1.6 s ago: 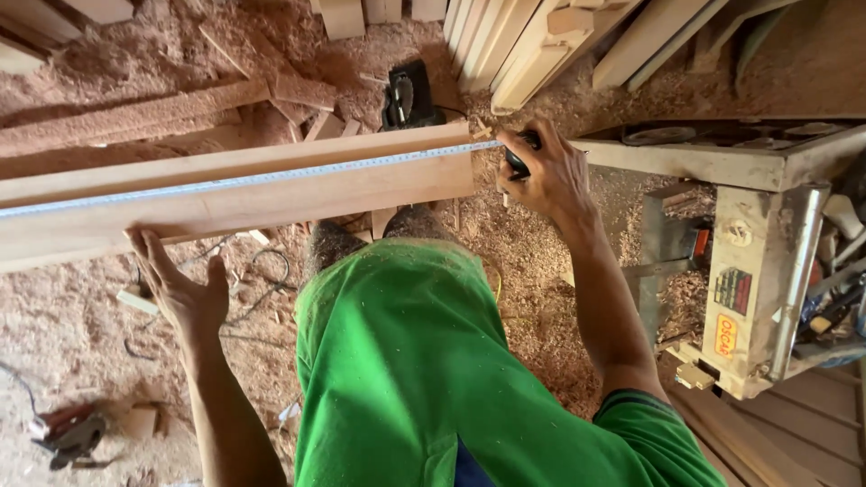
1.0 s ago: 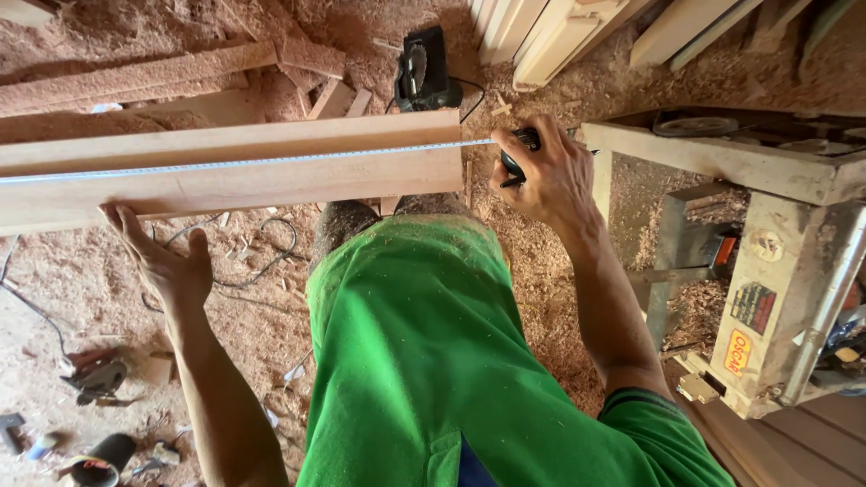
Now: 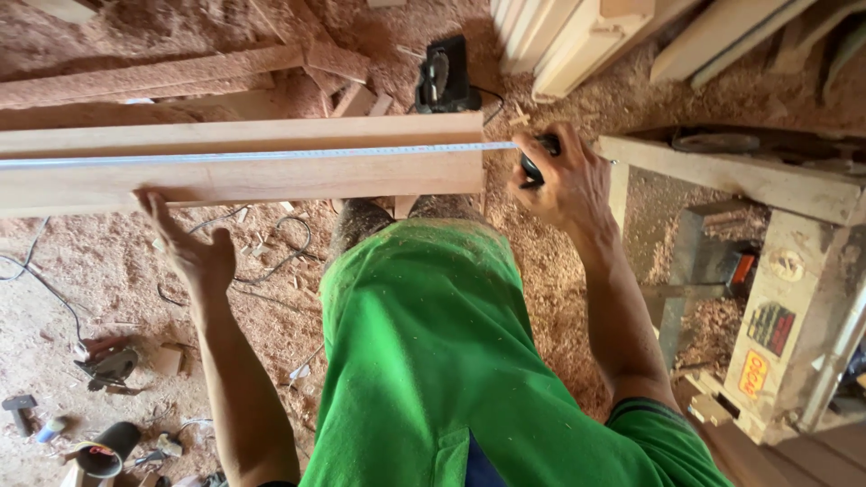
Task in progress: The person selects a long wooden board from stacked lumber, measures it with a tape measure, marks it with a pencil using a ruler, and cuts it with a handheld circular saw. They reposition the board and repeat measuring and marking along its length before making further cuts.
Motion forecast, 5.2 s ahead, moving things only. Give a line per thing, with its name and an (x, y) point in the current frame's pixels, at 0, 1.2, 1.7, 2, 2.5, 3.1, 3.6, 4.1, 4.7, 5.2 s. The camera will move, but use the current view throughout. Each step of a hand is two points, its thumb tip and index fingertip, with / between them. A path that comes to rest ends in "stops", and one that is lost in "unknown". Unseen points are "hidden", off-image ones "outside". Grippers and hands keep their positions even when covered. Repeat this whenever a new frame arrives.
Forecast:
tape measure: (537, 157) (343, 149) (454, 169) (417, 160) (412, 156) (363, 159) (224, 236) (155, 285) (53, 209) (59, 188)
black pencil: hidden hidden hidden hidden hidden hidden (254, 232) (408, 220) (512, 201) (512, 181)
short wooden board with bevelled ends: (216, 179) (286, 112) (300, 150) (298, 77) (288, 121) (251, 131) (243, 178) stops
left hand: (210, 225)/(145, 190) (255, 186)/(219, 93) (293, 202)/(289, 143) (267, 164)/(212, 60) (266, 202)/(243, 103) (220, 174)/(193, 112) (222, 215)/(241, 201) (198, 276)/(209, 270) (106, 217)/(104, 209) (89, 198)/(91, 199)
right hand: (518, 170)/(516, 143) (326, 160)/(324, 136) (438, 160)/(437, 144) (398, 155)/(402, 130) (390, 154)/(392, 134) (345, 165)/(352, 145) (219, 226)/(231, 207) (432, 156)/(421, 136) (507, 164)/(498, 167) (484, 158)/(482, 182)

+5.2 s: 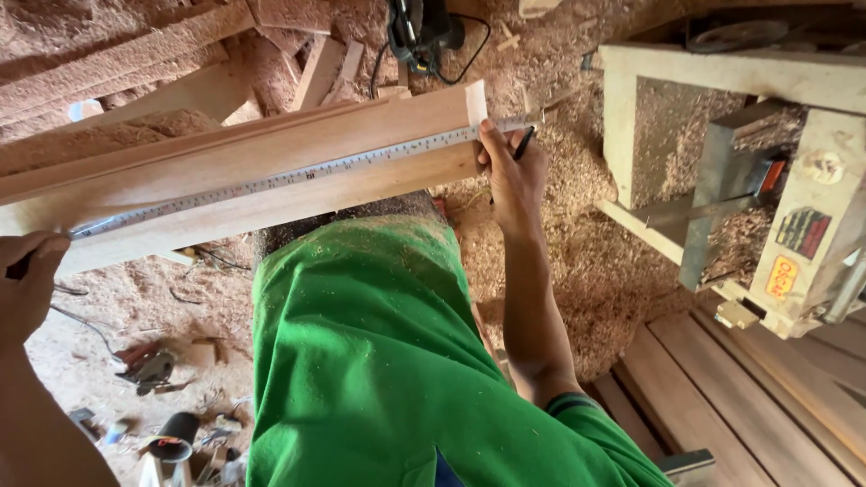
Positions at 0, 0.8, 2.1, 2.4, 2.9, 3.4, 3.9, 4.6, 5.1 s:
tape measure: (24, 262) (50, 248) (51, 240) (51, 236) (47, 231) (57, 227) (69, 225) outside outside
left hand: (62, 245)/(64, 245) (69, 254)/(59, 260) (61, 250)/(34, 252) (60, 246)/(34, 247) (69, 233)/(38, 241) (87, 227)/(60, 234) (106, 209)/(88, 213) outside outside
right hand: (486, 126)/(487, 151) (490, 128)/(491, 158) (491, 125)/(491, 155) (493, 124)/(491, 152) (495, 120)/(494, 150) (472, 127)/(519, 123) (518, 120)/(535, 114) (455, 99)/(493, 100) unknown

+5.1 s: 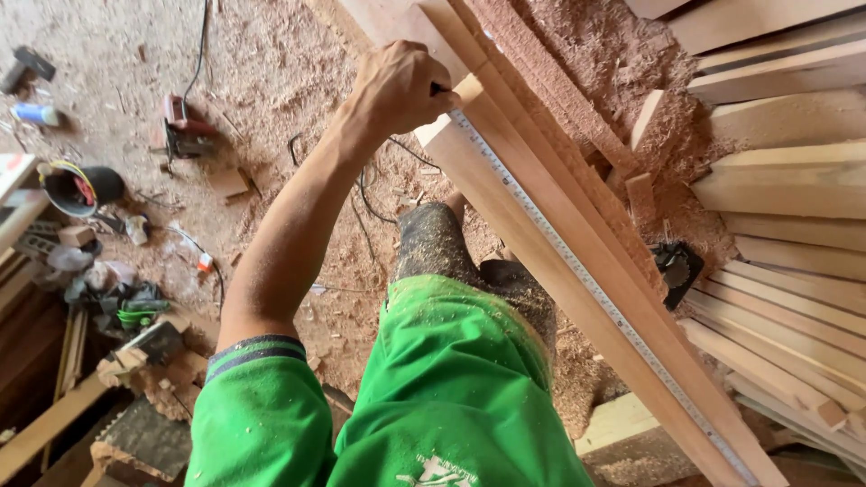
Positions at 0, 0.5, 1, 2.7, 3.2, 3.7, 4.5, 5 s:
tape measure: (437, 92) (443, 108) (422, 103) (694, 429) (696, 430) (696, 430) (429, 92) (423, 106)
black pencil: hidden hidden hidden (700, 481) (709, 483) outside (649, 422) (604, 369)
left hand: (446, 86)/(427, 100) (456, 103)/(441, 100) (449, 116)/(434, 96) unknown

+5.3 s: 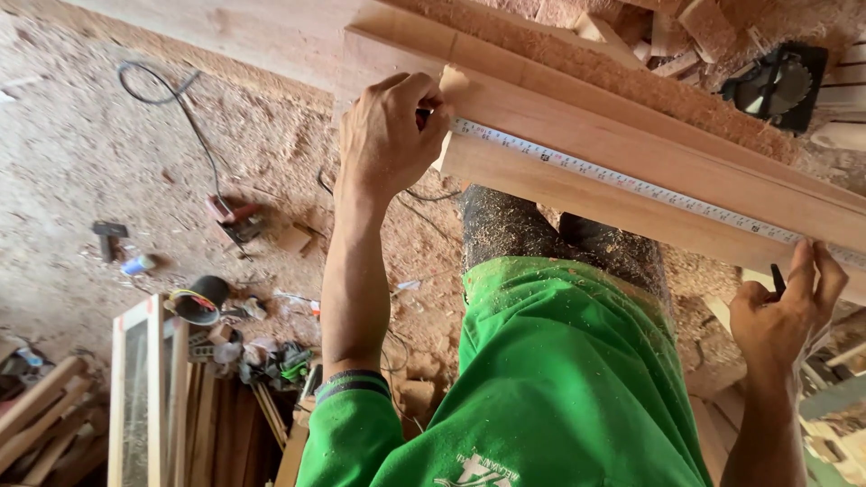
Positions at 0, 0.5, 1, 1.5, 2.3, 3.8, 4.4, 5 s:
tape measure: (425, 116) (435, 112) (439, 106) (438, 103) (437, 101) (413, 88) (407, 90) (393, 80)
black pencil: (778, 280) (776, 277) (772, 277) (770, 275) (773, 269) (779, 263) (779, 259) (769, 257)
left hand: (443, 102)/(429, 111) (444, 98)/(437, 109) (446, 91)/(441, 102) (447, 89)/(442, 97) (447, 88)/(445, 97) (420, 72)/(403, 83) (418, 72)/(399, 82) (409, 69)/(392, 77)

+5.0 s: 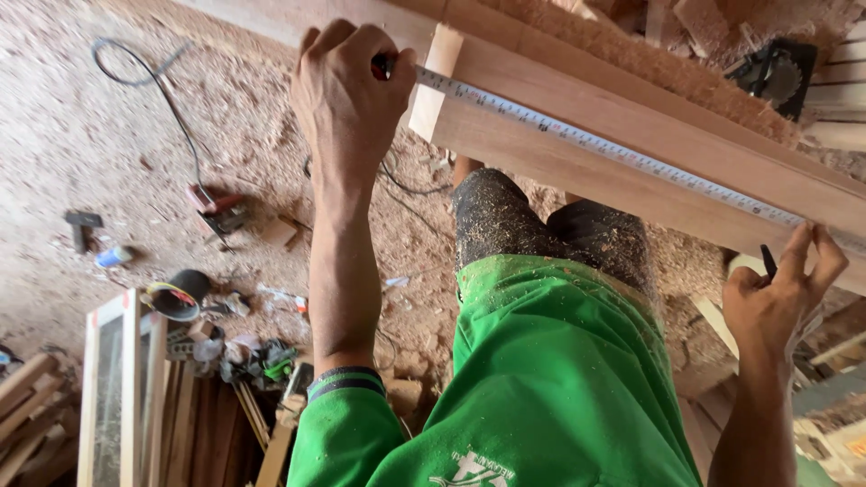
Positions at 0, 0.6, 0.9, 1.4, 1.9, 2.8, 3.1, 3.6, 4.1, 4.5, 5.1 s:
tape measure: (384, 65) (365, 99) (401, 188) (600, 262) (594, 252) (495, 221) (631, 221) (585, 207) (549, 188) (577, 213) (604, 217)
black pencil: (769, 262) (775, 259) (822, 282) (847, 330) outside (691, 93) (691, 223) (749, 224) (794, 224) (862, 210) outside
short wooden board with bevelled ends: (649, 160) (649, 160) (649, 160) (649, 160) (739, 69) outside stops
short pale wooden board: (419, 34) (419, 34) (419, 34) (419, 34) (419, 34) (419, 34) (419, 34) (744, 195) (664, 158) (760, 178) (796, 206)
left hand: (402, 52)/(383, 60) (398, 111)/(378, 107) (434, 194)/(437, 173) (620, 256)/(604, 226) (608, 230)/(607, 220) (512, 214)/(509, 198) (639, 234)/(622, 210) (604, 185)/(597, 175) (557, 145)/(557, 155) (582, 190)/(575, 173) (586, 195)/(607, 187)
right hand: (762, 276)/(806, 234) (762, 260)/(826, 224) (840, 257)/(858, 251) (823, 309)/(858, 287) (860, 226)/outside (679, 75)/(684, 61) (663, 232)/(672, 225) (836, 287)/outside (739, 232)/(801, 181) (855, 227)/(852, 198) outside

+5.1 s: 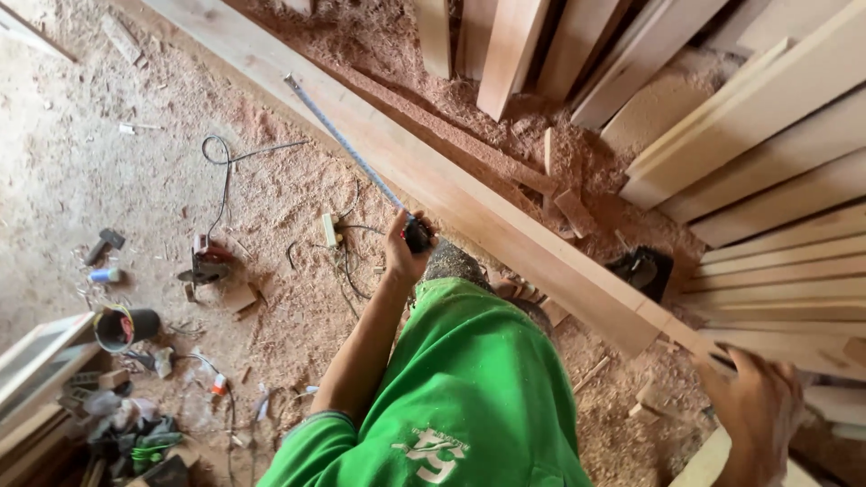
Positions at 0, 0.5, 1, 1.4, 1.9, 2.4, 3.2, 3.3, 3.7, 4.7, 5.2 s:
tape measure: (417, 235) (440, 237) (351, 191) (364, 205) (377, 207) (345, 226) (401, 214) (405, 210) (380, 195) (383, 228) (372, 220)
black pencil: (723, 361) (655, 350) (588, 345) (596, 339) (583, 363) (613, 333) (664, 283) (655, 289) (615, 303) hidden hidden
short pale wooden board: (507, 227) (463, 205) (377, 186) (435, 184) (404, 202) (385, 236) (419, 202) (416, 198) (403, 206) hidden hidden
long wooden board: (332, 115) (332, 115) (332, 115) (332, 115) (332, 115) (378, 141) (383, 135) (384, 133) (369, 145) (358, 160) (368, 153)
left hand: (402, 210)/(419, 213) (428, 208)/(445, 207) (363, 193)/(386, 168) (346, 169)/(365, 161) (394, 176)/(390, 188) (371, 212)/(374, 231) (415, 184)/(416, 216) (409, 180)/(417, 213) (399, 168)/(385, 194) (381, 186)/(391, 199) (395, 174)/(396, 197)
right hand: (693, 360)/(718, 345) (608, 339)/(619, 323) (478, 326)/(525, 293) (590, 309)/(583, 284) (567, 366)/(575, 325) (532, 237)/(565, 254) (594, 270)/(626, 263) (589, 279)/(621, 265) (562, 305)/(589, 295) (544, 321)/(573, 280) (621, 314)/(653, 316)

